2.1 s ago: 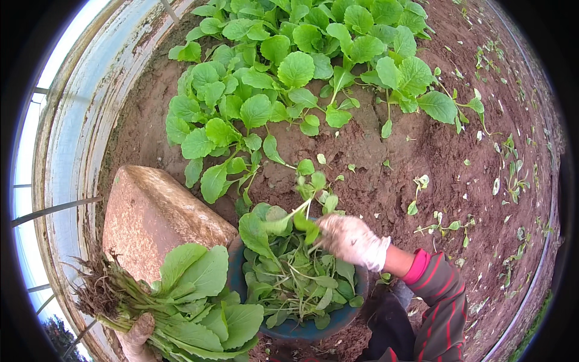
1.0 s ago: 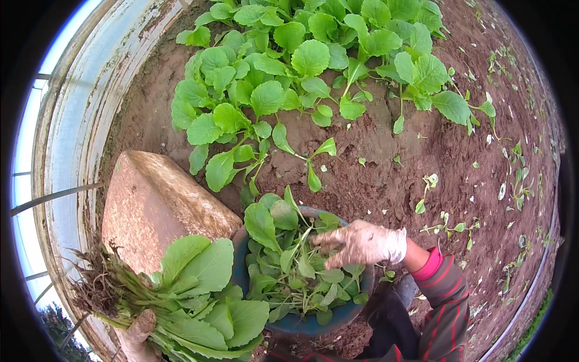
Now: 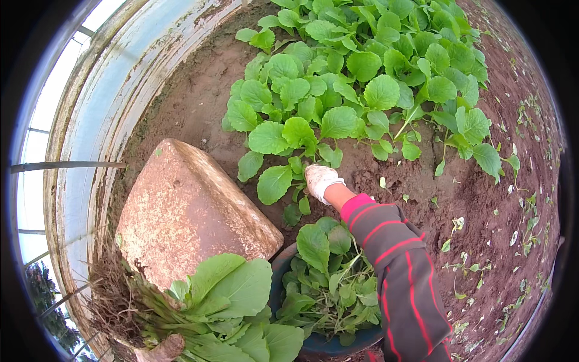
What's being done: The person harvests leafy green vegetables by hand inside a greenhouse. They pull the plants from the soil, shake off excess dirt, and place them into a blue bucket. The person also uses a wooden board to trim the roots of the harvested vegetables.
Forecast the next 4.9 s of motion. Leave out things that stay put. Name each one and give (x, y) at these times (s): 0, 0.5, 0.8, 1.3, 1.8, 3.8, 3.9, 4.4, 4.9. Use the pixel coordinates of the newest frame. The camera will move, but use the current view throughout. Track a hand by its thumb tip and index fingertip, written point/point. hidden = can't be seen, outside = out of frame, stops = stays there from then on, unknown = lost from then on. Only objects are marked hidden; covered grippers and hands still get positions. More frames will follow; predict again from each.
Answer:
large bunch of leafy greens with roots: (199, 319) (184, 330) (192, 347) outside (193, 358) outside (303, 359) (281, 349) (251, 311)
blue bucket of leaves: (330, 294) (330, 294) (330, 294) (330, 294) (341, 278) (380, 241) stops
small bowl of red ties: hidden hidden hidden hidden hidden (419, 361) (431, 347) (482, 285) (482, 285)
handful of small seedlings: (324, 161) (326, 163) (376, 147) (360, 238) (356, 252) hidden hidden hidden hidden
left hand: (180, 337)/(153, 289) (171, 339)/(144, 296) (179, 351)/(153, 308) outside/(169, 334) (167, 340)/(145, 313) (288, 361)/(287, 342) (290, 355)/(278, 326) (255, 354)/(261, 322) (223, 320)/(195, 277)
right hand: (312, 177)/(310, 175) (320, 172)/(320, 168) (370, 167)/(359, 155) (355, 291)/(375, 259) (389, 302)/(392, 297) (395, 360)/(394, 359) (408, 353)/(407, 351) (359, 334)/(352, 333) (417, 251)/(418, 246)

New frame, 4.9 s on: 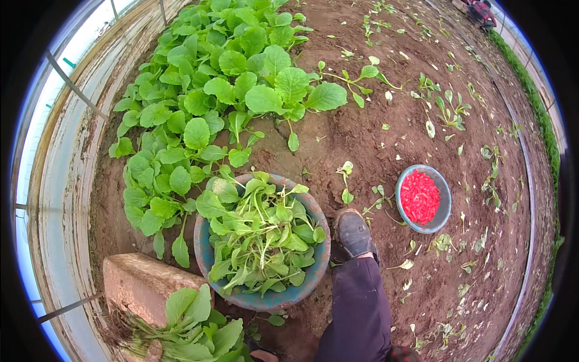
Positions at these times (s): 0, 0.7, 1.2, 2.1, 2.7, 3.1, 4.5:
large bunch of leafy greens with roots: (181, 337) (178, 281) (178, 297) (167, 303) (161, 317) (154, 309) (238, 308)
leafy plant with long broad leaves: (291, 93) (291, 93) (291, 93) (291, 93) (319, 102) (318, 110) (176, 163)
left hand: (158, 344)/(139, 327) (160, 276)/(151, 265) (140, 285)/(128, 266) (124, 300)/(124, 283) (135, 337)/(131, 325) (131, 319)/(126, 307) (235, 286)/(164, 236)
right hand: (334, 217)/(336, 212) (329, 226)/(332, 222) (358, 236)/(358, 234) (312, 123)/(310, 119) (310, 114)/(311, 116) (309, 130)/(310, 131) (158, 188)/(154, 178)

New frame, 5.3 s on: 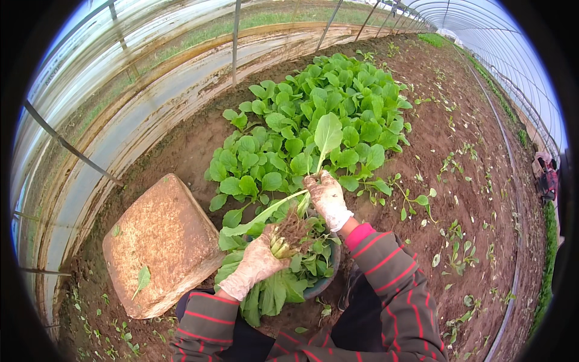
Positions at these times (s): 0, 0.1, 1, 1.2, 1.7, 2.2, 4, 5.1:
large bunch of leafy greens with roots: (273, 270) (273, 271) (274, 273) (278, 271) (261, 241) (263, 243) (143, 231) (176, 238)
leafy plant with long broad leaves: (309, 183) (311, 185) (297, 199) (295, 196) (278, 205) (267, 205) hidden hidden
left hand: (289, 258)/(275, 226) (291, 259)/(277, 227) (285, 265)/(281, 230) (287, 255)/(284, 224) (263, 210)/(243, 194) (263, 208)/(243, 194) (172, 213)/(152, 194) (199, 237)/(194, 216)
right hand: (308, 180)/(311, 179) (312, 175)/(309, 177) (304, 206)/(301, 191) (296, 190)/(283, 182) (270, 208)/(272, 199) (262, 209)/(264, 201) (170, 198)/(163, 185) (270, 190)/(269, 204)

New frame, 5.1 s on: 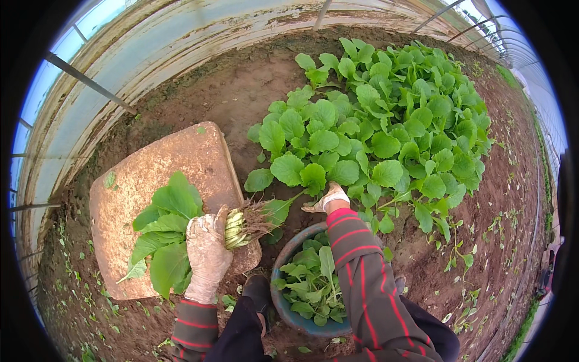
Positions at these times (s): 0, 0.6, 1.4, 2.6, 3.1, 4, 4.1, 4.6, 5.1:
leafy plant with pale stalks: (308, 176) (310, 183) (338, 201) (252, 194) (254, 194) (255, 194) (252, 196) (246, 196) (217, 177)
left hand: (224, 239)/(223, 208) (228, 240)/(228, 208) (229, 232)/(231, 204) (234, 233)/(239, 197) (233, 233)/(240, 202) (235, 234)/(241, 203) (235, 233)/(241, 203) (233, 233)/(238, 198) (233, 235)/(227, 198)
right hand: (332, 183)/(322, 197) (319, 170)/(308, 167) (346, 192)/(343, 184) (290, 178)/(276, 171) (334, 135)/(317, 136) (301, 186)/(288, 161) (290, 182)/(276, 169) (302, 195)/(283, 179) (250, 198)/(248, 187)

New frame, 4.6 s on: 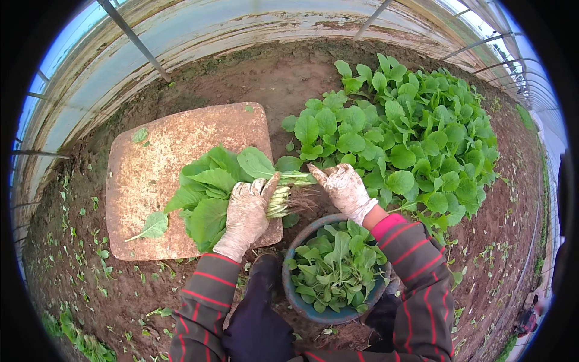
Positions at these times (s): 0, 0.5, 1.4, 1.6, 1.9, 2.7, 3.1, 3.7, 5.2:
leafy plant with pale stalks: (282, 176) (260, 152) (262, 184) hidden hidden hidden hidden hidden hidden
small round-leaved seedling: hidden hidden (299, 161) (299, 161) (299, 161) (291, 163) (321, 176) hidden hidden
handful of slender leafy greens: hidden hidden hidden hidden hidden hidden (336, 149) (331, 133) (360, 146)
left hand: (262, 207)/(275, 175) (263, 208)/(269, 173) (256, 209)/(263, 176) (260, 209)/(263, 180) (259, 211)/(263, 184) (261, 220)/(262, 190) (262, 215)/(263, 188) (262, 217)/(268, 188) (265, 209)/(270, 182)
right hand: (331, 184)/(316, 167) (287, 177)/(285, 168) (288, 176)/(286, 167) (325, 195)/(325, 191) (314, 185)/(314, 183) (307, 157)/(300, 156) (325, 192)/(323, 192) (326, 155)/(324, 144) (352, 164)/(346, 160)

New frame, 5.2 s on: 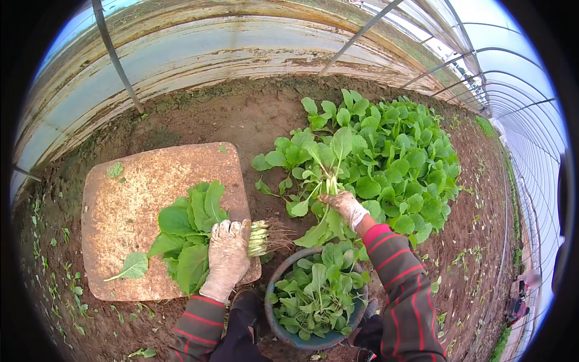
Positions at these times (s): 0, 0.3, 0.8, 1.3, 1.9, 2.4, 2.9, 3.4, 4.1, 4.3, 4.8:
handful of slender leafy greens: (329, 183) (317, 176) (263, 191) (271, 205) (268, 215) (269, 217) (297, 170) (225, 211) hidden hidden hidden
left hand: (244, 248)/(247, 223) (245, 248)/(247, 219) (245, 246)/(247, 211) (243, 247)/(251, 218) (245, 248)/(251, 221) (246, 251)/(251, 221) (243, 249)/(246, 217) (236, 252)/(242, 215) (225, 254)/(232, 220) (229, 253)/(233, 218) (235, 259)/(233, 217)
right hand: (322, 200)/(316, 197) (309, 173)/(307, 171) (258, 199)/(248, 192) (287, 175)/(283, 174) (321, 231)/(319, 232) (299, 211)/(279, 194) (295, 199)/(290, 206) (261, 226)/(258, 224) (273, 225)/(272, 221) (346, 239)/(345, 239) (366, 236)/(368, 233)

